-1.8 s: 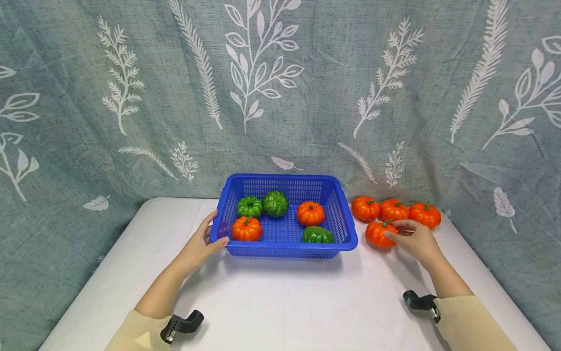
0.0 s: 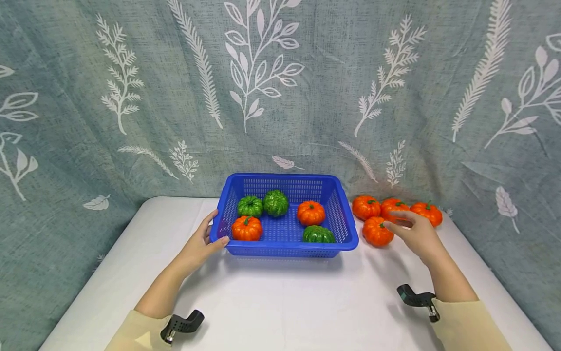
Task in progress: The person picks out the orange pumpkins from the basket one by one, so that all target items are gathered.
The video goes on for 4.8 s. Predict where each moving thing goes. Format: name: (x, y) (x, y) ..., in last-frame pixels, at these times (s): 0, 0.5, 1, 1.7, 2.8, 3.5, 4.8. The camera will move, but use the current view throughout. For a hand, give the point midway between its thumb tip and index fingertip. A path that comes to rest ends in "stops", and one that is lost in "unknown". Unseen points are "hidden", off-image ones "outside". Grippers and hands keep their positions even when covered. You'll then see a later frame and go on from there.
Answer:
orange pumpkin: (311, 214) (311, 214) (311, 214) (311, 214) (305, 217) (307, 206) (390, 207)
right hand: (387, 216) (362, 207) (331, 194) (319, 197) (312, 209) (314, 197) (396, 197)

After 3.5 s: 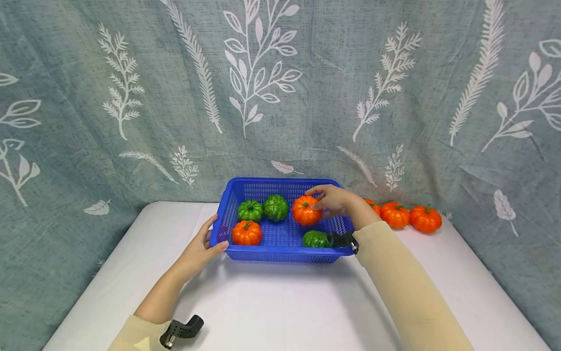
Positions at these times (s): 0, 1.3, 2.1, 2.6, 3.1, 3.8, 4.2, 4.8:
orange pumpkin: (307, 211) (389, 211) (419, 236) (413, 241) (413, 242) (410, 240) stops
right hand: (313, 201) (395, 201) (428, 226) (422, 232) (425, 233) (421, 236) (420, 234) (423, 226)

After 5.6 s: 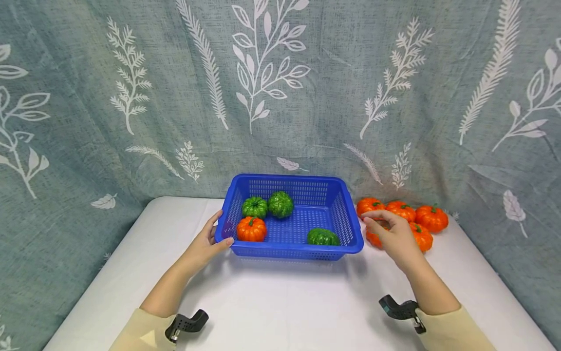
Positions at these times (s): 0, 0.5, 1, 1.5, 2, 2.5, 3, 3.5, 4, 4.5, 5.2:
orange pumpkin: (252, 229) (252, 229) (252, 229) (252, 229) (251, 230) (250, 229) (256, 220) (277, 215) (314, 210) (379, 207) (453, 229)
right hand: (367, 215) (318, 215) (283, 214) (270, 215) (265, 220) (261, 219) (266, 210) (289, 205) (328, 200) (393, 199) (465, 223)

